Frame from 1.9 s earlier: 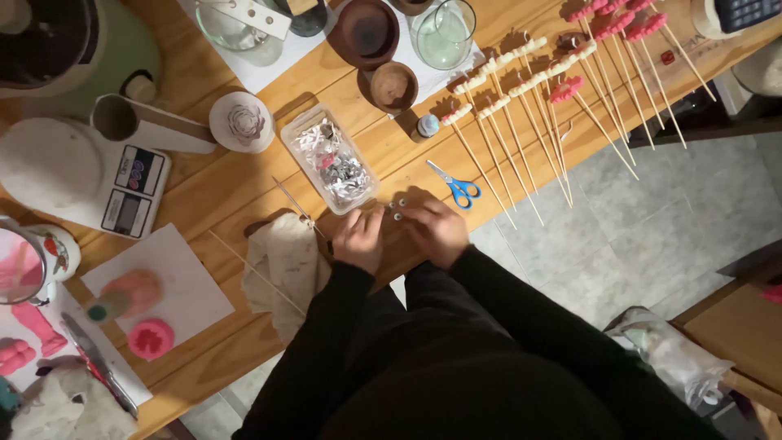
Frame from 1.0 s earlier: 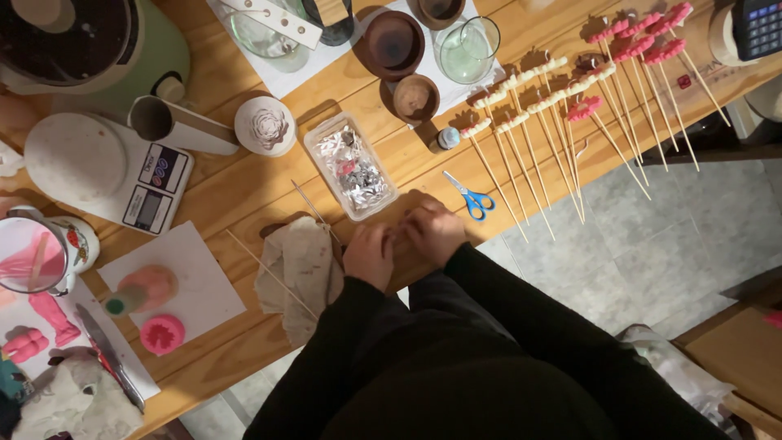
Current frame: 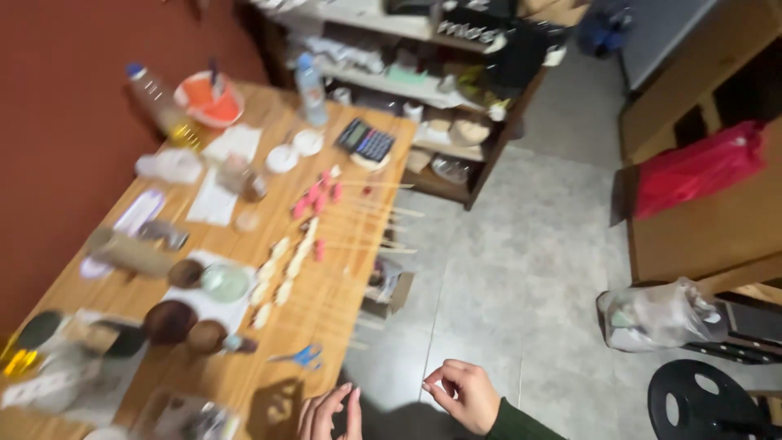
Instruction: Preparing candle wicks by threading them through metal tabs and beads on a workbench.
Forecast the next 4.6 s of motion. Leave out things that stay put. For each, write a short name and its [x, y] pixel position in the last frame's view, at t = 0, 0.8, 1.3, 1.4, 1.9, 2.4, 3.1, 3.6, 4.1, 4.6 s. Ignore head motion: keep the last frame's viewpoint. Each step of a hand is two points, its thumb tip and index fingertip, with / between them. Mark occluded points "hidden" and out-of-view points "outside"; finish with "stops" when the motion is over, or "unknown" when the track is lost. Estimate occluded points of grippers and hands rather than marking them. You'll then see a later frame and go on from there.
black mio's shoebox lid: [474, 6] [474, 6] [474, 6] outside outside outside stops
left hand: [354, 393]/[346, 388] [509, 117]/[515, 102] [473, 5]/outside outside outside outside outside outside [458, 2]/outside outside
right hand: [429, 387]/[430, 388] [602, 185]/[600, 184] [665, 10]/[668, 3] outside outside outside outside outside outside/[493, 3] outside

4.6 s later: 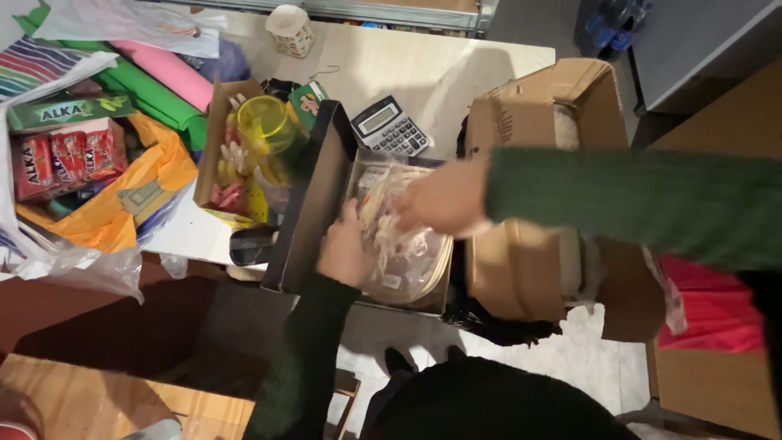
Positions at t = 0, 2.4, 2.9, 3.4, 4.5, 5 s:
tangled bundle of white wick string: [393, 230] outside outside outside [548, 405] [540, 374]
clear bag of wooden sticks: [371, 199] hidden hidden outside [362, 160] [343, 148]
right hand: [425, 231]/[411, 235] outside outside outside [538, 418]/[529, 410] [528, 383]/[518, 381]

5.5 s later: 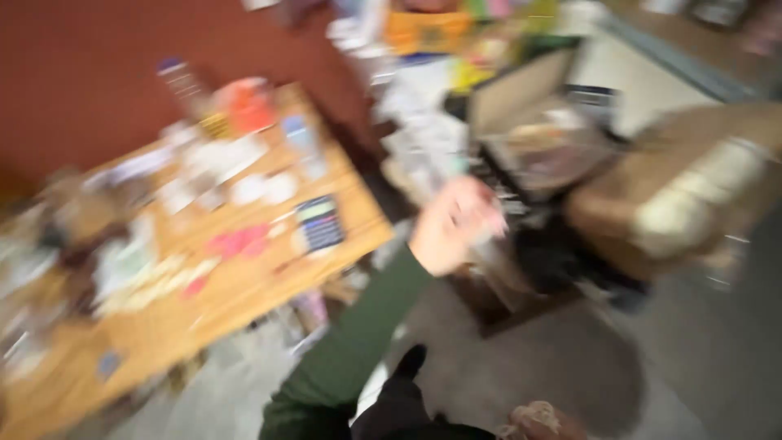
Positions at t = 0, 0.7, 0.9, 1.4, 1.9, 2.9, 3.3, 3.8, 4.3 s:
tangled bundle of white wick string: [535, 419] outside outside outside outside outside stops
short wick piece: hidden outside outside outside outside outside [53, 355] [88, 335] outside
left hand: [494, 222]/[485, 202] outside outside outside outside outside [43, 354]/[35, 354] [85, 335]/[79, 337] outside
right hand: [522, 414]/[521, 409] outside outside outside outside/[7, 437] outside outside outside outside

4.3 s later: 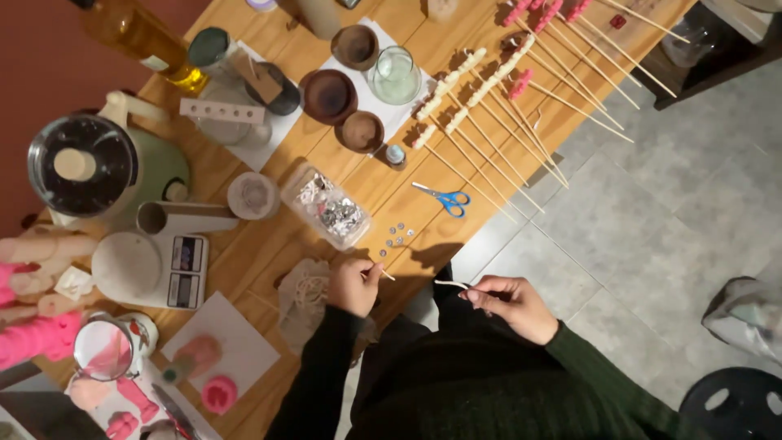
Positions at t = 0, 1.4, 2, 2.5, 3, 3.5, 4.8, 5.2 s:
short wick piece: [386, 274] [372, 264] [372, 264] [372, 264] [372, 264] [372, 264] hidden hidden
short curved wick piece: [453, 285] [352, 137] [351, 38] [338, 43] [394, 305] [393, 271] hidden hidden
left hand: [383, 269]/[376, 273] [342, 125]/[330, 128] [348, 33]/[342, 32] [331, 43]/[324, 43] [389, 305]/[384, 303] [361, 381]/[359, 371] [342, 412]/[338, 427] [494, 288]/[475, 305]
right hand: [471, 298]/[467, 303] [460, 300]/[451, 290] [495, 282]/[485, 277] [489, 276]/[479, 271] [407, 312]/[404, 312] [400, 276]/[401, 270] [430, 335]/[435, 333] [648, 325]/[641, 330]

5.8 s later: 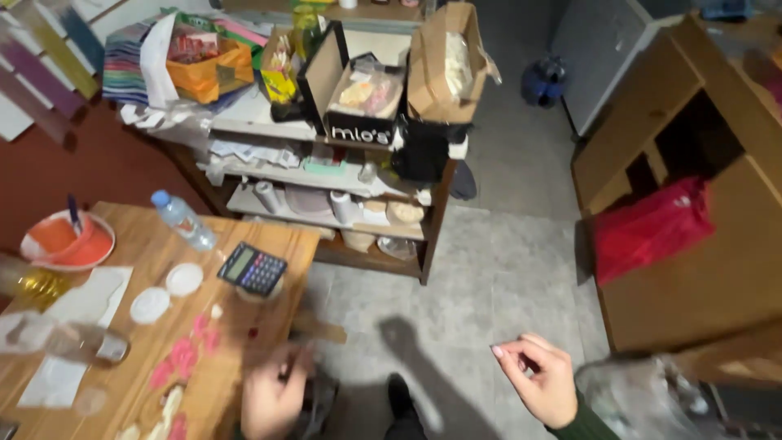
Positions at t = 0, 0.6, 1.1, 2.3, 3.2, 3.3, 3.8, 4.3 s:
clear bag of wooden sticks: [358, 93] [365, 53] [349, 63] [332, 92] [328, 88] [327, 85] [322, 90] [322, 89]
clear bag of pink and white wicks: [380, 95] [380, 95] [380, 95] [380, 95] [343, 111] [340, 112] hidden hidden
bagged coil of cream wick: hidden [374, 68] [374, 68] [374, 68] [345, 95] [344, 93] [325, 72] [326, 74]
left hand: [309, 353]/[309, 357] [370, 90]/[363, 77] [349, 80]/[356, 76] [319, 119]/[323, 116] [324, 112]/[326, 109] [328, 113]/[326, 109] [318, 120]/[316, 99] [323, 121]/[320, 97]
right hand: [500, 355]/[499, 356] [507, 137]/[506, 134] [421, 77]/[421, 76] [384, 149]/[379, 138] [364, 136]/[367, 138] [357, 131]/[363, 133] [362, 85]/[360, 84] [357, 137]/[342, 128]

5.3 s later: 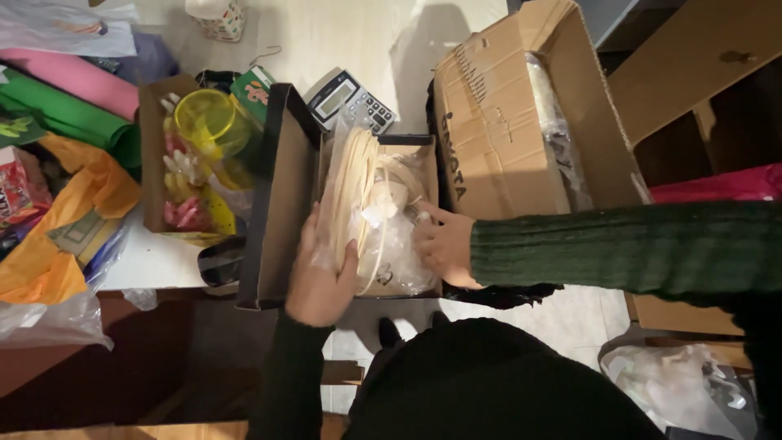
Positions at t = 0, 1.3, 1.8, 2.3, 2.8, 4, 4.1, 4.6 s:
left hand: [357, 246]/[328, 201] [357, 250]/[327, 202] [352, 245]/[321, 203] [354, 247]/[321, 204] [351, 246]/[321, 204] [349, 245]/[314, 202] stops
right hand: [448, 267]/[438, 261] [396, 202]/[408, 194] [381, 192]/[381, 182] [401, 198]/[410, 178] [388, 162]/[393, 151] [390, 176]/[372, 193] [383, 179]/[373, 191] [380, 167]/[389, 159]

